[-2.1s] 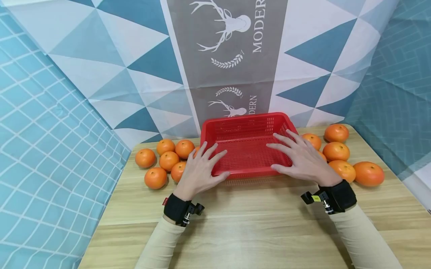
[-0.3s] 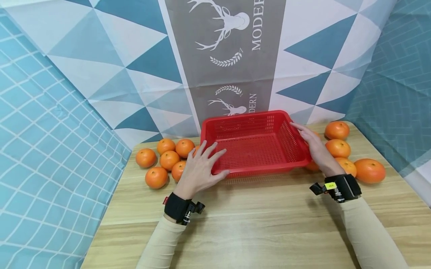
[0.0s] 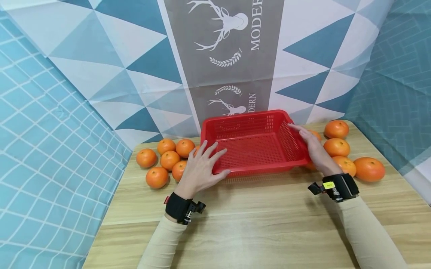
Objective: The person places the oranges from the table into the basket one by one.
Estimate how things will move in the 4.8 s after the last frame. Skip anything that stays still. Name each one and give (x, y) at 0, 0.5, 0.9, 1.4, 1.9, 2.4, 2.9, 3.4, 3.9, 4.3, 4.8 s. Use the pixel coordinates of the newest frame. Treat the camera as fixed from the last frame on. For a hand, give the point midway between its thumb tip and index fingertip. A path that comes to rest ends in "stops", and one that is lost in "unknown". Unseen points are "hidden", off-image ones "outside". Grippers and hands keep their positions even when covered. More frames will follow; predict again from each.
left hand: (224, 161) (223, 161) (223, 161) (222, 160) (222, 160) (207, 154) (181, 162) (184, 171) stops
right hand: (294, 127) (294, 129) (294, 134) (294, 139) stops

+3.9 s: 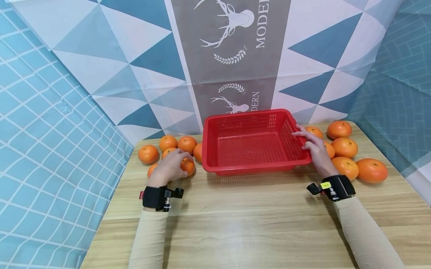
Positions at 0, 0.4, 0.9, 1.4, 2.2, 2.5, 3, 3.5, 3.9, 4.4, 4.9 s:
orange: (185, 167) (186, 167) (187, 167) (184, 161) (186, 150) (191, 146) (198, 136) (207, 129) (220, 119) (245, 108) (267, 108)
left hand: (186, 169) (186, 168) (187, 168) (183, 163) (185, 149) (189, 145) (197, 136) (207, 129) (221, 118) (247, 107) (268, 108)

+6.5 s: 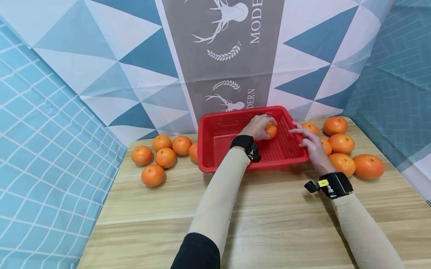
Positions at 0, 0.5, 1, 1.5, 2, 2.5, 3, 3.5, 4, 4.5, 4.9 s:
left hand: (271, 131) (273, 133) (274, 133) (275, 130) (275, 120) (269, 116) (251, 109) (222, 107) (195, 110) (172, 116) (177, 125)

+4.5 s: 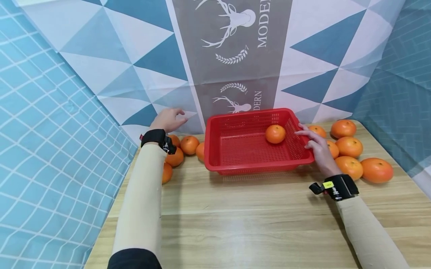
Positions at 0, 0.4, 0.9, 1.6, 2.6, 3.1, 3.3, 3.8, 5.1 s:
orange: (190, 145) (190, 145) (190, 145) (190, 145) (190, 145) (190, 145) (190, 144) (188, 137) (188, 122)
left hand: (182, 117) (186, 125) (192, 133) (193, 138) (193, 142) (193, 141) (193, 140) (190, 133) (190, 119)

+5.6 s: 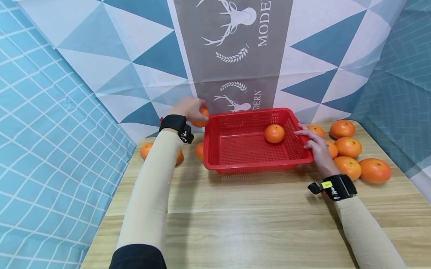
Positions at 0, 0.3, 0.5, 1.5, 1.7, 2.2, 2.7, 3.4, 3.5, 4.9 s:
orange: (199, 117) (206, 117) (210, 117) (225, 122) (226, 126) (226, 132) stops
left hand: (203, 115) (209, 116) (214, 114) (229, 119) (228, 123) (229, 130) (231, 135) (231, 137) (231, 137) (227, 118)

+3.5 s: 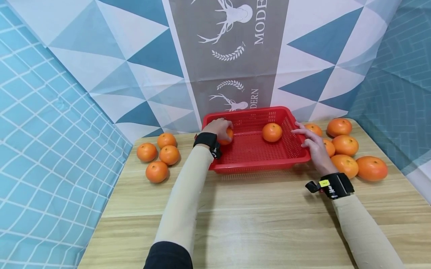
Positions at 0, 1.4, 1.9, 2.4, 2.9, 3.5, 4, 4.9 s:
left hand: (228, 136) (224, 117) (222, 111) (214, 110) (199, 113) (181, 120) (168, 125) (163, 136)

